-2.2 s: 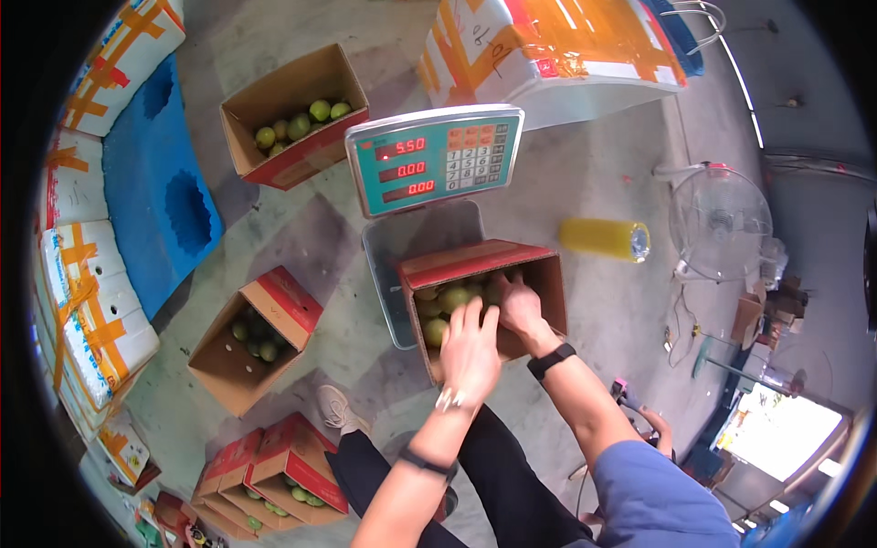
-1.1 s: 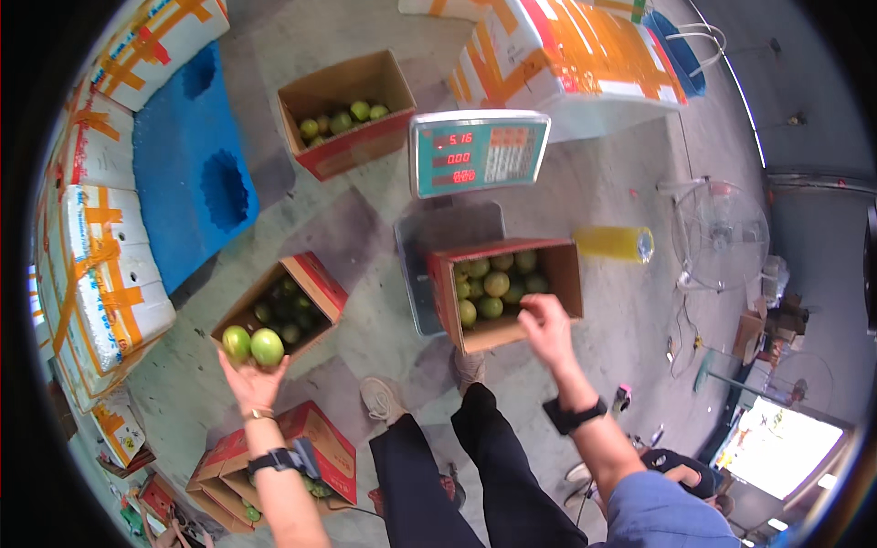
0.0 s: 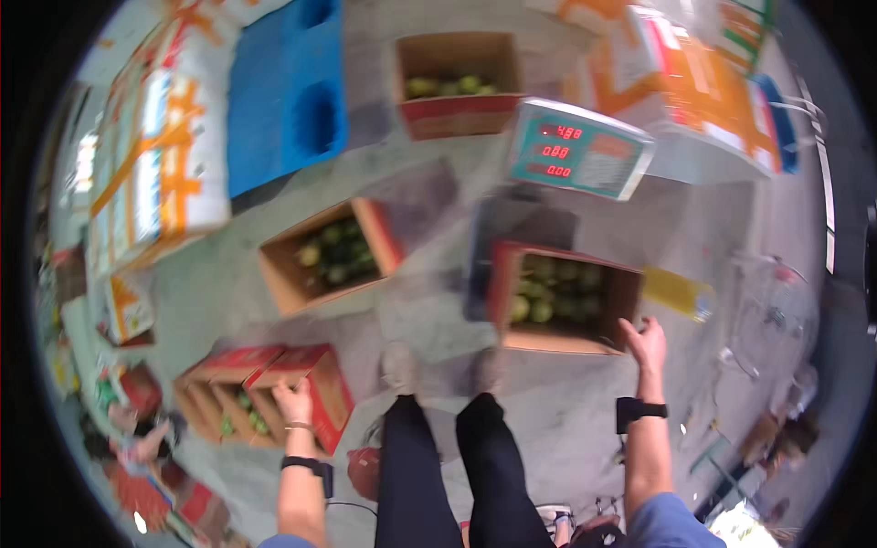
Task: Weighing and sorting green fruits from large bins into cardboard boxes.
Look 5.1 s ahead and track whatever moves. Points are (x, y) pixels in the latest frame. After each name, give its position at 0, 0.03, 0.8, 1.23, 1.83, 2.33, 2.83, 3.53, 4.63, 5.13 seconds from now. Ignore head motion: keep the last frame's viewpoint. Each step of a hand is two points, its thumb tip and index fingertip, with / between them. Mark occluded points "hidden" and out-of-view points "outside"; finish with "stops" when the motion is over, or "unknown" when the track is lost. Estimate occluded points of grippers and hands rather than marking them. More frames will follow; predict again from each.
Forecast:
red and brown cardboard fruit box: (565, 299) (566, 297) (590, 424) stops
red and brown cardboard fruit box: (304, 395) (301, 397) (354, 383) (526, 315) (577, 317) (564, 313) (564, 313) (564, 313) (564, 313) (553, 311)
handful of green fruits: hidden hidden hidden hidden hidden (536, 305) (534, 367) (318, 260) hidden hidden
left hand: (306, 376)/(281, 370) (311, 390)/(284, 386) (358, 431)/(345, 434) (517, 389)/(512, 387) (546, 361)/(535, 334) (557, 296)/(510, 266) (546, 370)/(529, 338) (277, 265)/(279, 265) (593, 360)/(587, 341) (500, 355)/(489, 328)
right hand: (626, 327)/(643, 322) (619, 329)/(634, 329) (561, 473)/(554, 475) (562, 464)/(557, 461) (611, 366)/(608, 354) (554, 306)/(582, 287) (591, 358)/(572, 328) (356, 317)/(358, 300) (609, 371)/(628, 337) (602, 345)/(608, 352)

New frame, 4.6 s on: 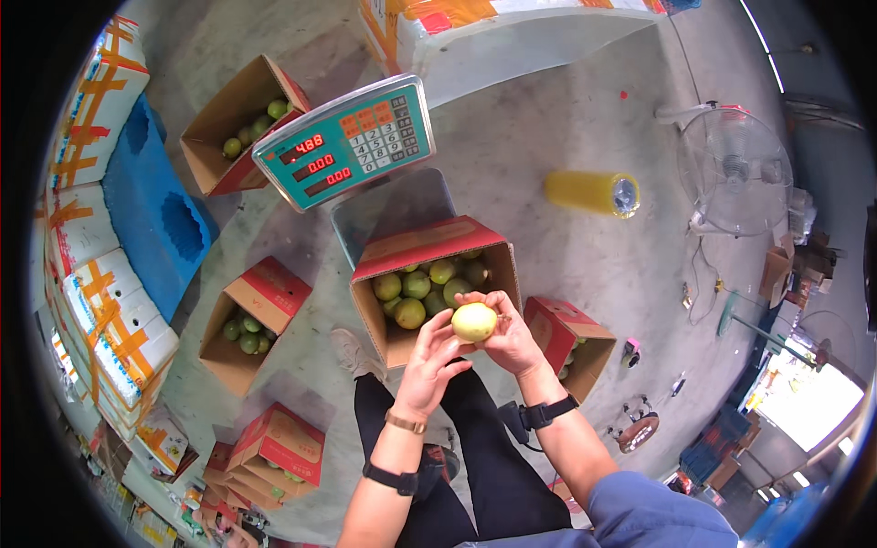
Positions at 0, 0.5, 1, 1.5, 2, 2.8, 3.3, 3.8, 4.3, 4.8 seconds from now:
red and brown cardboard fruit box: (432, 285) (428, 290) (582, 281) (606, 288) stops
red and brown cardboard fruit box: (278, 451) (278, 451) (278, 451) (283, 452) (325, 418) (399, 350) (408, 295) stops
handful of green fruits: hidden hidden hidden hidden hidden hidden hidden (398, 285) (388, 298) (400, 311)
left hand: (452, 345)/(450, 321) (383, 360)/(362, 342) (351, 433)/(344, 425) (299, 456)/(297, 463) (353, 443)/(352, 444) (352, 395)/(352, 405) (345, 361)/(326, 352) (369, 281)/(344, 287) (357, 282)/(375, 282) (374, 304)/(393, 296)
right hand: (480, 346)/(489, 303) (501, 297)/(517, 298) (610, 334)/(605, 342) (598, 348)/(598, 354) (343, 413)/(348, 388) (463, 327)/(475, 325) (489, 324)/(490, 309) (418, 263)/(440, 240) (394, 280)/(415, 254) (411, 309)/(417, 282)

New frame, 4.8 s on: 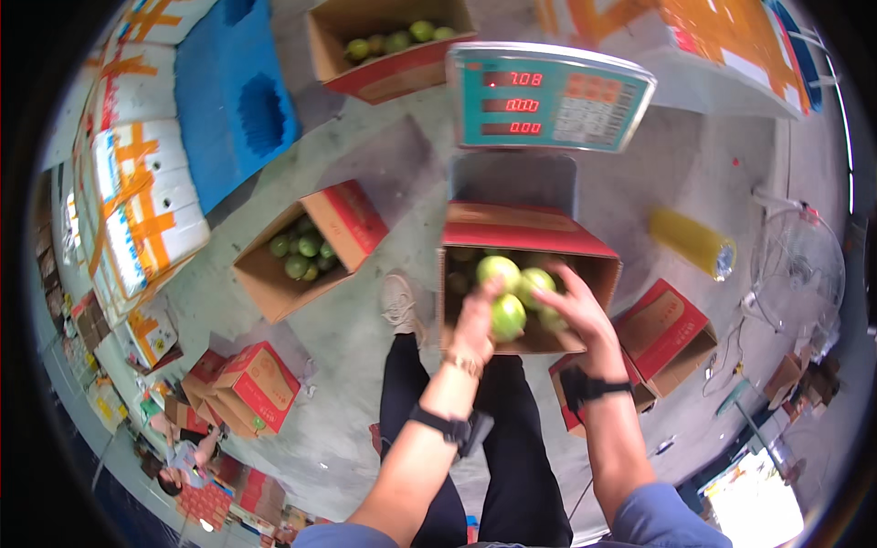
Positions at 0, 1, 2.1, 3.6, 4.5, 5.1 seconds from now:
red and brown cardboard fruit box: (528, 281) (528, 281) (492, 270) (610, 381) stops
red and brown cardboard fruit box: (254, 389) (254, 389) (254, 389) (259, 389) (541, 250) (547, 264)
handful of green fruits: (513, 295) (348, 330) hidden hidden hidden hidden
left hand: (495, 279)/(505, 276) (340, 302)/(349, 303) (379, 428)/(372, 417) (282, 401)/(279, 406) (525, 331)/(520, 326) (513, 262)/(476, 236)
right hand: (529, 297)/(535, 269) (494, 309)/(503, 292) (570, 319)/(569, 321) (569, 474)/(568, 477) (609, 304)/(592, 289) (579, 299)/(580, 288)

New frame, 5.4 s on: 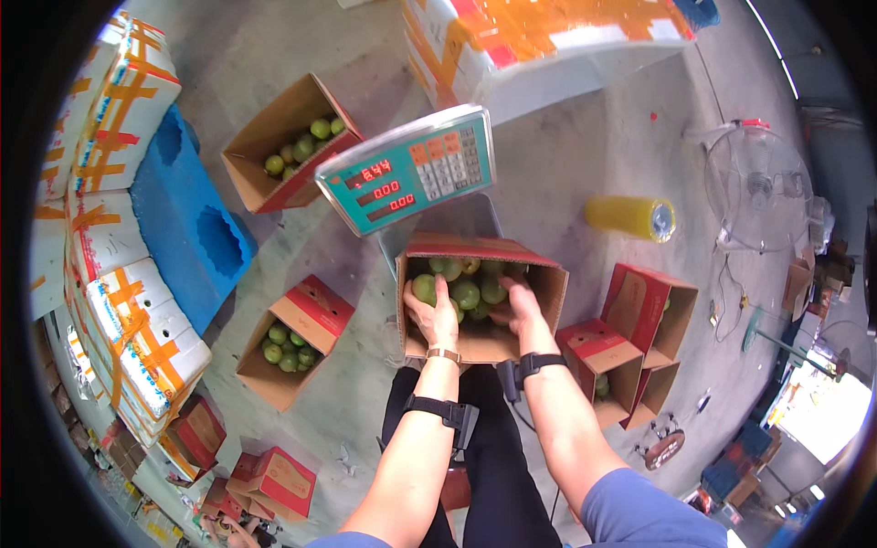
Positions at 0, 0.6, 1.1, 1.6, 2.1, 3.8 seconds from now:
handful of green fruits: (459, 293) (463, 309) (468, 298) (386, 388) (286, 371) hidden
left hand: (435, 275)/(414, 283) (421, 287)/(433, 290) (462, 282)/(441, 258) (366, 416)/(361, 356) (271, 363)/(260, 363) (259, 358)/(276, 361)
right hand: (502, 276)/(507, 270) (496, 278)/(493, 270) (513, 272)/(486, 269) (423, 374)/(425, 333) (277, 375)/(288, 349) (392, 367)/(375, 372)

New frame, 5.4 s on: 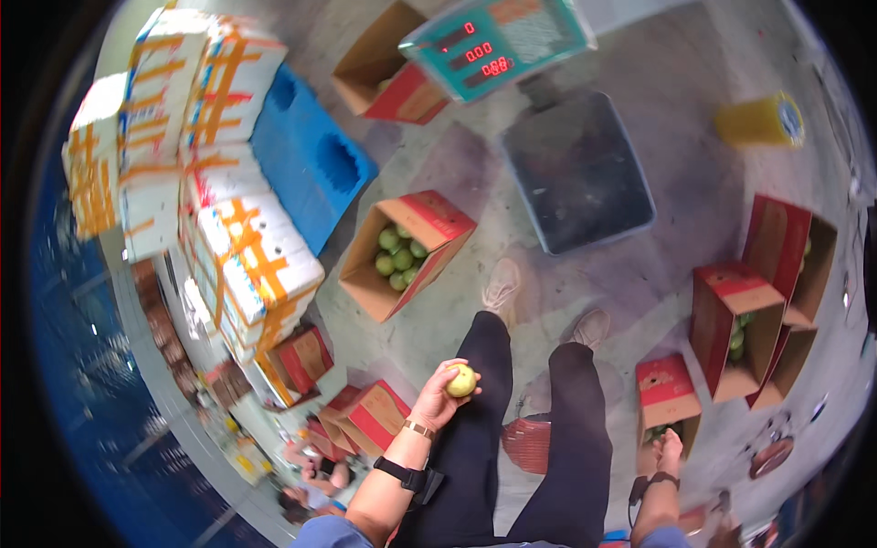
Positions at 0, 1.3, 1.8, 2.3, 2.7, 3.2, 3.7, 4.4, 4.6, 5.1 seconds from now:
red and brown cardboard fruit box: (406, 253) (427, 250) (489, 203) (610, 201) (610, 201) (604, 203) (765, 244) hidden hidden hidden
red and brown cardboard fruit box: (375, 418) (375, 418) (375, 418) (375, 418) (375, 418) (375, 418) (375, 418) (375, 418) (375, 419) (378, 400)
left hand: (456, 371)/(463, 364) (454, 444)/(452, 432) (459, 440)/(456, 432) (444, 439)/(447, 433) (440, 425)/(444, 422) (452, 429)/(454, 421) (434, 438)/(438, 436) (413, 433)/(407, 431) (393, 433)/(386, 436) (392, 416)/(396, 417)
right hand: (666, 433)/(664, 432) (468, 274)/(469, 270) (546, 266)/(553, 264) (638, 318)/(645, 284) (653, 311)/(659, 286) (679, 213)/(698, 225) (771, 318)/(763, 321) (566, 332)/(570, 338) (507, 374)/(514, 378) (374, 408)/(365, 402)

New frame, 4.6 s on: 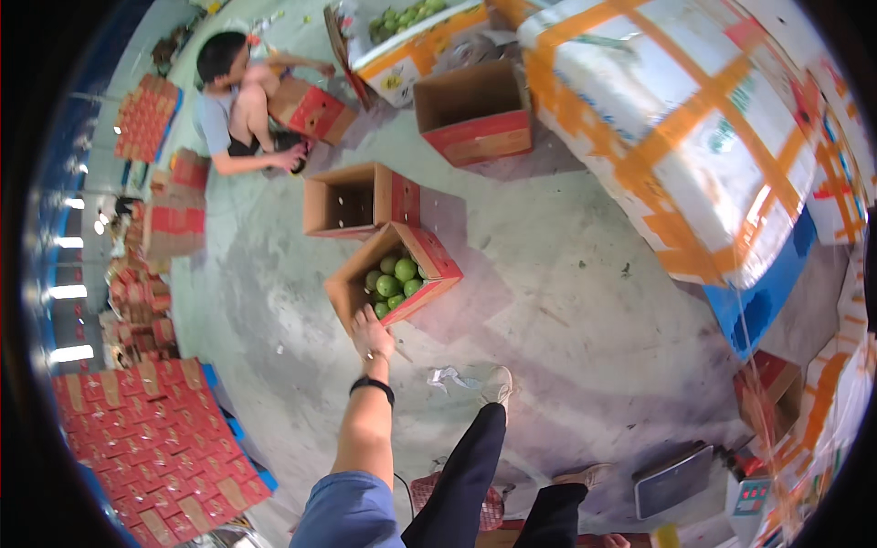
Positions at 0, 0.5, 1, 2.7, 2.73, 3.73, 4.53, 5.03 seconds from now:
red and brown cardboard fruit box: (392, 278) (490, 356) (680, 501) (656, 498) (652, 498) hidden hidden hidden
left hand: (390, 330)/(376, 314) (492, 409)/(487, 409) (645, 515)/(647, 512) (579, 449)/(582, 431) (582, 442)/(586, 423) (654, 370)/(656, 346) (684, 188)/(684, 152) (794, 178)/(795, 158)
right hand: (608, 531)/(603, 533) (542, 430)/(542, 408) (638, 538)/(637, 542) (644, 543)/(634, 544) (638, 544)/(628, 545) (677, 479)/(674, 477) (782, 107)/(790, 99) (826, 265)/(818, 259)

